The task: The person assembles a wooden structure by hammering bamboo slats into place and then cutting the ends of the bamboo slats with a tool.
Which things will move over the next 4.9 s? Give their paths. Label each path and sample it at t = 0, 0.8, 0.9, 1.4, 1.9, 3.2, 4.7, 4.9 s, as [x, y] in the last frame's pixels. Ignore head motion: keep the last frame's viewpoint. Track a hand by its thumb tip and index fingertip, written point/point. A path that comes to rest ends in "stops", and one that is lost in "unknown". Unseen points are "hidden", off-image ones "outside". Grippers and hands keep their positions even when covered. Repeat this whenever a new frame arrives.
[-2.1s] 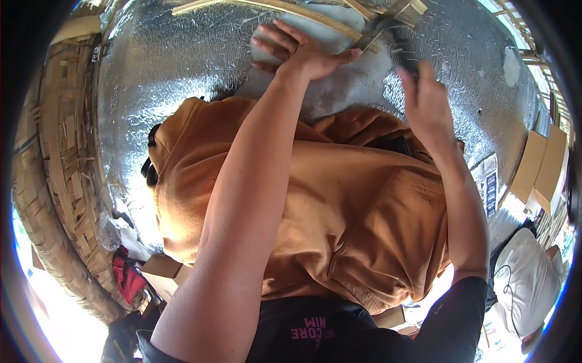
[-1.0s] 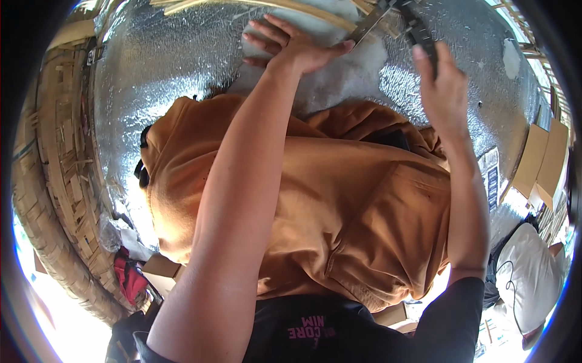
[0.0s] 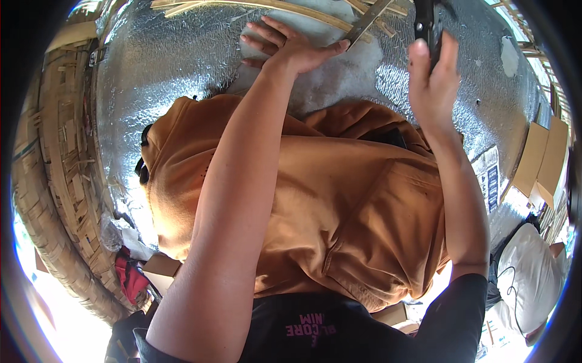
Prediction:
black multi-tool claw hammer: [426, 20] [373, 38] [370, 40] [367, 36] [376, 39] [384, 27] [385, 36] [401, 29]
left hand: [348, 51]/[261, 22] [337, 32]/[270, 18] [343, 34]/[280, 15] [349, 43]/[288, 10] [353, 42]/[303, 4] [341, 36]/[306, 6] [338, 33]/[310, 4] [336, 33]/[306, 5]
right hand: [408, 42]/[416, 31] [378, 60]/[389, 42] [375, 61]/[387, 41] [373, 59]/[384, 36] [378, 61]/[387, 40] [388, 47]/[397, 42] [389, 54]/[402, 51] [396, 49]/[407, 47]

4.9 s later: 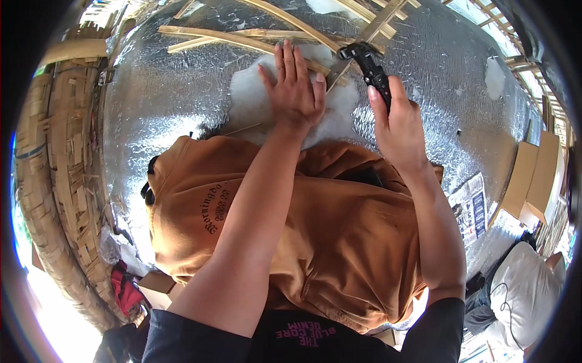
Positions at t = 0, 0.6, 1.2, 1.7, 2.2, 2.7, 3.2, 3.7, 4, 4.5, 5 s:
black multi-tool claw hammer: [373, 71] [373, 73] [365, 71] [367, 75] [360, 71] [355, 76] [362, 78] [369, 69] [390, 62] [352, 87] [354, 85]
right hand: [367, 92]/[379, 88] [370, 89]/[379, 87] [363, 94]/[376, 91] [364, 98]/[380, 89] [359, 93]/[374, 86] [358, 97]/[373, 94] [360, 98]/[375, 95] [365, 90]/[381, 91] [380, 84]/[396, 88] [354, 104]/[371, 95] [360, 98]/[378, 90]

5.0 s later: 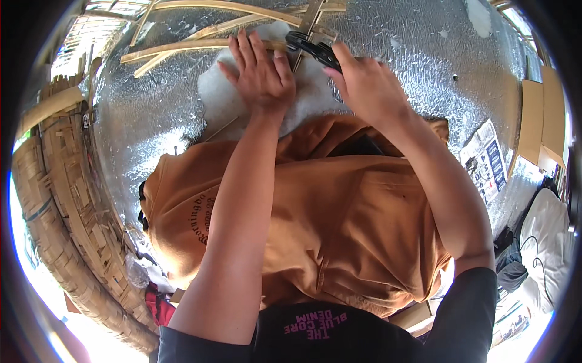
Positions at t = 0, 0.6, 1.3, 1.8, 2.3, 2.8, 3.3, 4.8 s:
black multi-tool claw hammer: [318, 51] [322, 39] [323, 42] [317, 45] [329, 35] [357, 24] [352, 29] [348, 23]
bamboo slat lattice frame: [268, 16] [268, 16] [268, 16] [268, 16] [268, 16] [268, 16] [277, 36] [204, 28]
left hand: [279, 53]/[250, 32] [278, 51]/[249, 31] [282, 50]/[248, 29] [283, 51]/[250, 31] [286, 52]/[254, 29] [283, 50]/[252, 30] [295, 54]/[249, 28] [262, 31]/outside
right hand: [330, 62]/[348, 48] [334, 59]/[346, 44] [333, 63]/[347, 56] [328, 59]/[342, 51] [326, 60]/[341, 49] [351, 37]/[365, 42] [347, 40]/[362, 43] [343, 32]/[356, 38]

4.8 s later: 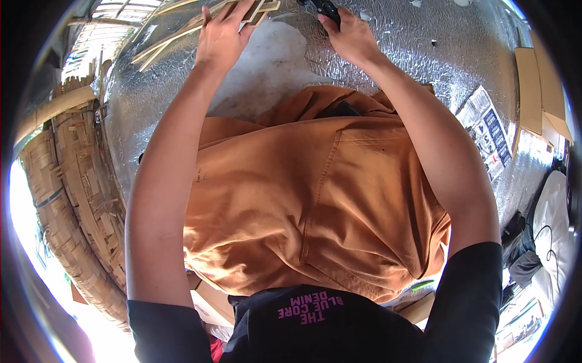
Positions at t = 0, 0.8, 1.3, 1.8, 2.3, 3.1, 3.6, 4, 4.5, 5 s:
bamboo slat lattice frame: [193, 22] hidden hidden hidden outside outside outside outside outside hidden
left hand: [246, 23]/outside outside outside outside outside outside outside unknown

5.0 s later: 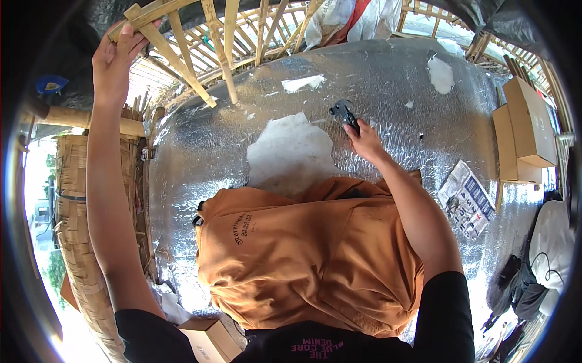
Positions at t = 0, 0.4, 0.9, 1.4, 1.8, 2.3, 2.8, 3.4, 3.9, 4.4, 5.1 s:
black multi-tool claw hammer: [348, 118] [365, 103] [410, 103] [438, 138] hidden hidden hidden hidden hidden hidden hidden
bamboo slat lattice frame: [227, 32] [212, 14] [110, 3] hidden [26, 175] [45, 277] [73, 294] [79, 296] [79, 302] [82, 303] [84, 294]
left hand: [127, 26]/[139, 16] [72, 38]/[92, 19] unknown
right hand: [344, 126]/[351, 129] [356, 114]/[359, 119] [399, 112]/[399, 120] [434, 137]/[429, 147] [468, 85]/[540, 72] unknown

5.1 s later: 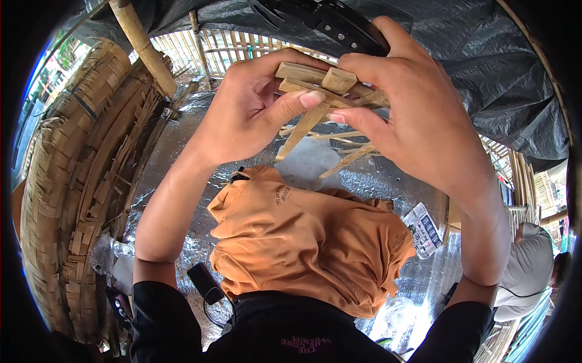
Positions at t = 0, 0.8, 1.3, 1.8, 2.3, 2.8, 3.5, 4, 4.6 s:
black multi-tool claw hammer: [329, 22] [307, 74] [364, 65] [391, 83] [377, 118] [379, 127] [377, 153] [373, 138] [367, 150]
bamboo slat lattice frame: [338, 120] [319, 149] [333, 161] [335, 174] [328, 167] [329, 187] [327, 191] [325, 177] [316, 174]
left hand: [320, 97]/[324, 74] [305, 167]/[288, 124] [292, 190]/[283, 148] [288, 199]/[277, 159] [277, 192]/[259, 150] [281, 221]/[286, 181] [285, 221]/[283, 185] [285, 209]/[272, 171] [276, 204]/[275, 169]
right hand: [351, 111]/[349, 67] [333, 171]/[332, 126] [401, 114]/[381, 44] [435, 99]/[409, 54] [418, 124]/[389, 94] [411, 115]/[378, 104] [409, 140]/[381, 122] [414, 126]/[388, 111] [408, 139]/[381, 119]

